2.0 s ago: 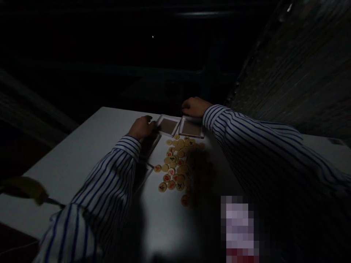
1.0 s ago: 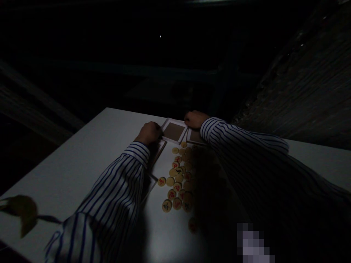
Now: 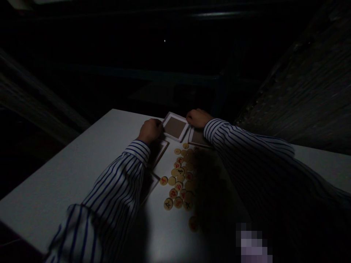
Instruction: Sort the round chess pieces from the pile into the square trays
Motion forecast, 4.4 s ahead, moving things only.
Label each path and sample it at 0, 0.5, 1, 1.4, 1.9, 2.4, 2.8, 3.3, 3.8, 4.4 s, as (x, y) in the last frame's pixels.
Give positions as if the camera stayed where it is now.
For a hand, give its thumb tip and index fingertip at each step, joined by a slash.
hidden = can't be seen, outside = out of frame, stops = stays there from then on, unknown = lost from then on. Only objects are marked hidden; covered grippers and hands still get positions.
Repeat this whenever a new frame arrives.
square white tray with brown base: (175, 126) (175, 123) (174, 124) (176, 120) (177, 120) (178, 119) (181, 120) (188, 130) (201, 140) (221, 150)
left hand: (161, 126)/(163, 127) (160, 122)/(161, 121) (158, 122)/(159, 121) (155, 122)/(159, 122) (154, 124)/(158, 122) (154, 125)/(155, 122) (153, 127)/(154, 122) (155, 133)/(156, 130) (168, 140)/(168, 136) (186, 148)/(186, 141)
right hand: (189, 119)/(187, 122) (190, 115)/(189, 118) (192, 114)/(190, 117) (196, 111)/(194, 115) (198, 112)/(193, 115) (202, 112)/(197, 111) (209, 114)/(203, 113) (219, 123)/(213, 121) (234, 136)/(227, 133) (256, 152)/(246, 146)

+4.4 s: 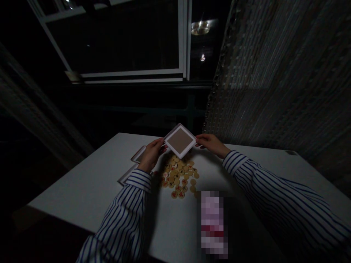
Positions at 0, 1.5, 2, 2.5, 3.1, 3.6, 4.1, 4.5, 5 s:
square white tray with brown base: (180, 140) (200, 148) (203, 149) (207, 153) (211, 158) (214, 162) (218, 165) (220, 165) (221, 164)
left hand: (164, 141)/(165, 139) (184, 145)/(184, 144) (187, 146)/(186, 145) (191, 150)/(190, 148) (195, 154)/(194, 151) (199, 157)/(198, 154) (203, 160)/(201, 156) (207, 163)/(202, 156) (211, 169)/(203, 160)
right hand: (197, 141)/(193, 139) (217, 149)/(214, 147) (221, 152)/(217, 150) (226, 157)/(222, 155) (229, 162)/(226, 160) (234, 167)/(231, 165) (239, 171)/(234, 169) (242, 173)/(236, 171) (241, 173)/(236, 171)

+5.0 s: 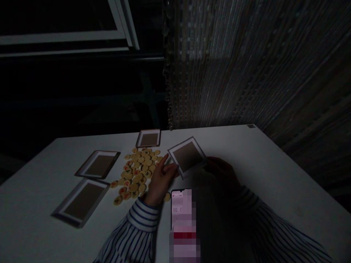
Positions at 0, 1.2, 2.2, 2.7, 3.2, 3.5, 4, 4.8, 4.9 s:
square white tray with brown base: (188, 156) (188, 161) (190, 161) (189, 159) (189, 160) (189, 161) (190, 162) stops
left hand: (176, 166)/(169, 155) (177, 167)/(173, 157) (186, 177)/(179, 159) unknown
right hand: (208, 162)/(204, 160) (206, 163)/(204, 160) (208, 163)/(204, 160) (204, 171)/(203, 158) (205, 174)/(203, 160) (204, 174)/(202, 161) (204, 174)/(201, 162) (203, 176)/(198, 167) (203, 176)/(198, 167)

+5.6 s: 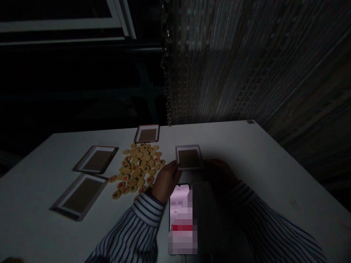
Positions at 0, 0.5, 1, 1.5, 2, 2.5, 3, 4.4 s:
left hand: (180, 171)/(182, 164) (180, 170)/(183, 164) (180, 170)/(182, 164) (181, 170)/(183, 164) (177, 171)/(179, 163) (171, 202)/(174, 190) (172, 219)/(175, 204) (139, 175)/(141, 172)
right hand: (203, 170)/(200, 166) (203, 168)/(200, 165) (203, 167)/(201, 167) (203, 168)/(201, 166) (209, 164)/(206, 159) (200, 180)/(195, 175) (192, 189)/(189, 181) (177, 176)/(177, 176)

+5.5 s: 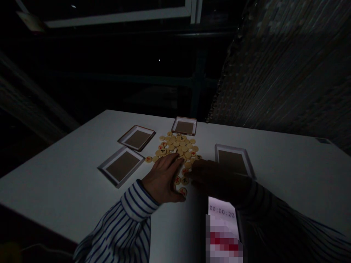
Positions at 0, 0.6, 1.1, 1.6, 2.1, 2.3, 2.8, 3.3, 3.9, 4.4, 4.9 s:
round wooden chess piece with black character: hidden hidden hidden hidden hidden hidden hidden (183, 161) (193, 170) (192, 169) (191, 165)
left hand: (182, 201)/(184, 159) (181, 197)/(183, 160) (180, 194)/(183, 160) (180, 180)/(179, 156) (170, 165)/(173, 155) (166, 164)/(172, 154) (163, 159)/(167, 152) (179, 161)/(178, 157) (189, 167)/(186, 161) (191, 167)/(186, 162) (190, 164)/(186, 161)
right hand: (193, 182)/(187, 176) (193, 185)/(186, 181) (192, 186)/(185, 181) (190, 186)/(186, 181) (190, 185)/(188, 181) (190, 183)/(188, 178) (193, 176)/(190, 170) (195, 174)/(192, 168) (195, 174)/(191, 168) (195, 173)/(193, 169) (204, 171)/(200, 166)

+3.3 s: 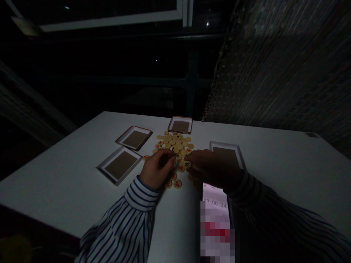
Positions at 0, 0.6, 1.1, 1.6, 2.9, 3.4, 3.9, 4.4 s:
round wooden chess piece with black character: (178, 158) (187, 165) (186, 164) (185, 161) (217, 142) (222, 146) (228, 149) (230, 151)
left hand: (174, 158)/(173, 154) (183, 162)/(181, 158) (185, 163)/(181, 159) (184, 160)/(181, 157) (217, 141)/(213, 136) (221, 146)/(218, 142) (226, 151)/(224, 146) (228, 152)/(226, 149)
right hand: (190, 169)/(187, 164) (189, 169)/(186, 164) (190, 168)/(187, 164) (197, 166)/(193, 161) (238, 146)/(230, 140) (239, 149)/(231, 143) (233, 157)/(226, 147) (232, 158)/(226, 152)

